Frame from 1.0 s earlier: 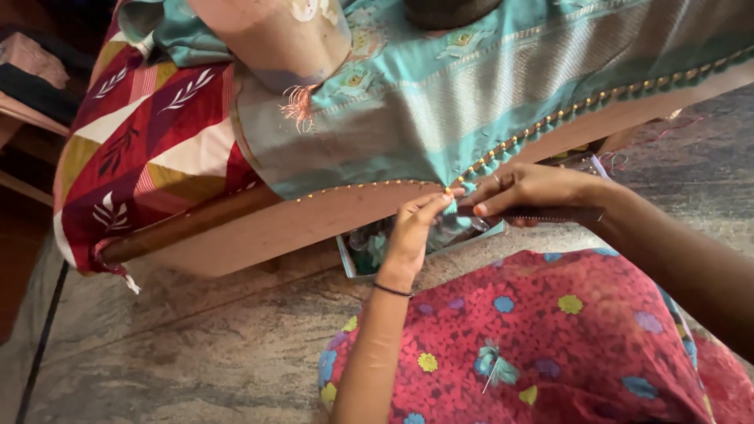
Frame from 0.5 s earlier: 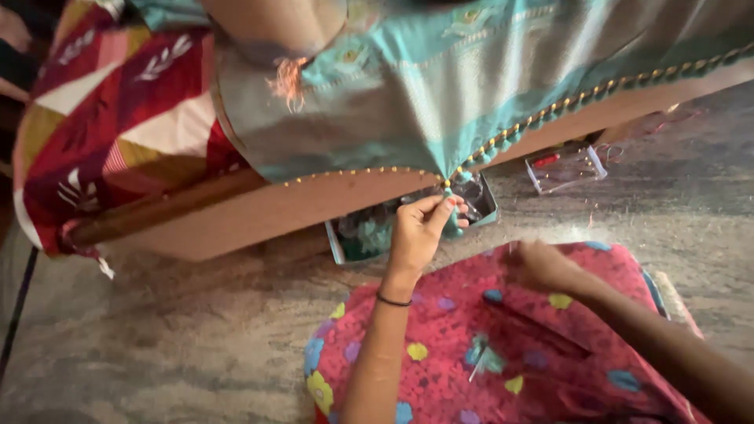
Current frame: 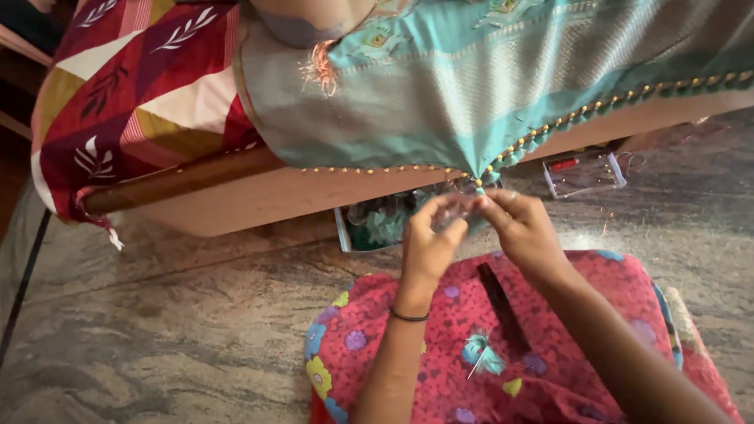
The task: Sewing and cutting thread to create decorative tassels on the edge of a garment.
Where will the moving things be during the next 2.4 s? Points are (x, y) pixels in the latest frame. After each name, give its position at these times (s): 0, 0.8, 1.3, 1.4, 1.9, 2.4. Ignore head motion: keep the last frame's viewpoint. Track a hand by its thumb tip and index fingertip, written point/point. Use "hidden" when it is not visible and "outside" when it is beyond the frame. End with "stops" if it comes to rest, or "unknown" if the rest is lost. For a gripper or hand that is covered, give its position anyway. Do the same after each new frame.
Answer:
teal saree with beaded tassel edge: (483, 88) (458, 81) (456, 83) (458, 84) (462, 83) (468, 85)
right hand: (478, 205)/(467, 209) (395, 126)/(384, 118) (387, 144)/(367, 130) (410, 155)/(399, 151) (342, 110)/(355, 102) (375, 104)/(372, 87)

